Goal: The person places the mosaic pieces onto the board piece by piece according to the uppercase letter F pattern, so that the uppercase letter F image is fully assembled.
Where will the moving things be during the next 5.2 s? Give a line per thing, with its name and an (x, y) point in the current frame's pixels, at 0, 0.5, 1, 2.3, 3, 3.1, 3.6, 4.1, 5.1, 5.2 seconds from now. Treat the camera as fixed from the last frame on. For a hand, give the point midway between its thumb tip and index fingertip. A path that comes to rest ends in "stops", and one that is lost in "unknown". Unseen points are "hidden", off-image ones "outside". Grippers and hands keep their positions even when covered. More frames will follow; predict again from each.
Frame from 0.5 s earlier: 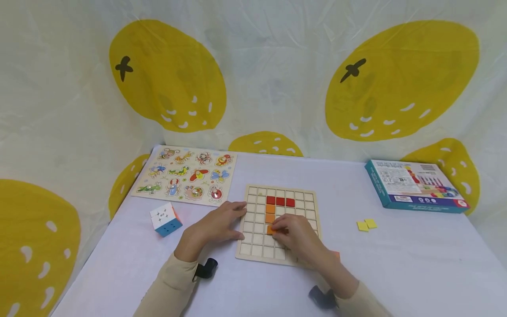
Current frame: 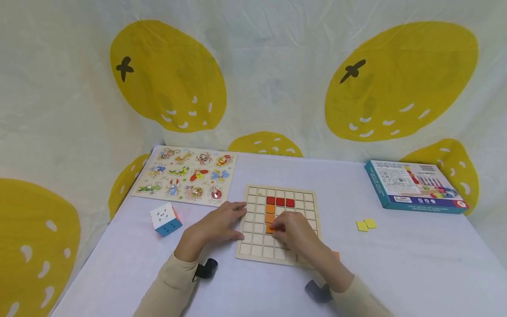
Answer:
orange square tile: (336, 255) (336, 255) (336, 255) (336, 255) (336, 255) (336, 255) (336, 255) (335, 253) (294, 241) (290, 241)
right hand: (276, 233) (276, 234) (276, 234) (278, 235) (332, 240) (336, 246) (340, 258) (341, 257) (298, 244) (294, 244)

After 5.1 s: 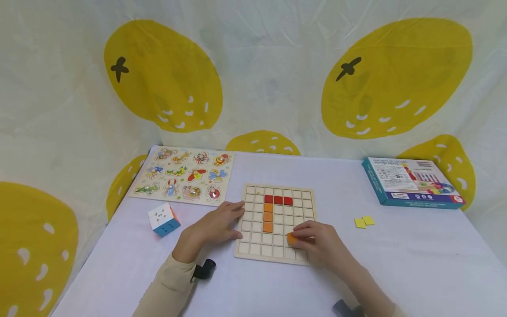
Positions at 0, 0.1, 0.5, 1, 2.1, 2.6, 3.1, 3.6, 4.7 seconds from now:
orange square tile: (292, 240) (288, 239) (273, 242) (270, 240) stops
right hand: (296, 242) (292, 242) (277, 246) (275, 246) (273, 244) (273, 245) (287, 231) (335, 223) (365, 228)

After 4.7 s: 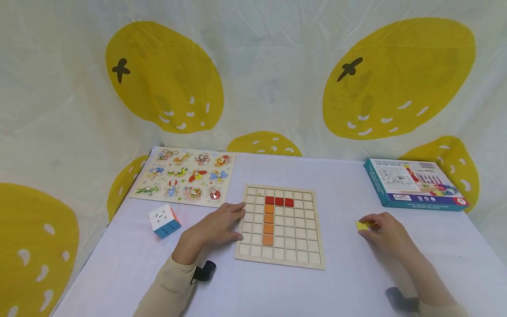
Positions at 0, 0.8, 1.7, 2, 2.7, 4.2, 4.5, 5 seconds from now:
yellow square tile: (361, 225) (362, 221) (318, 218) (299, 219) (281, 220) stops
right hand: (367, 230) (367, 225) (323, 223) (303, 223) (286, 223) (307, 218) (344, 217) (372, 221)

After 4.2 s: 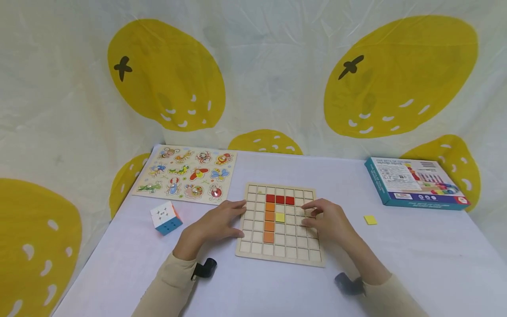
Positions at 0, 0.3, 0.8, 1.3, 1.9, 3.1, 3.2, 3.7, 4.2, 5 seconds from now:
yellow square tile: (370, 219) (370, 219) (370, 219) (370, 218) (372, 219) (337, 213) (333, 214) (305, 218) (293, 218) (291, 218)
right hand: (307, 216) (344, 215) (373, 219) (374, 222) (376, 223) (341, 216) (337, 217) (310, 220) (298, 221) (297, 223)

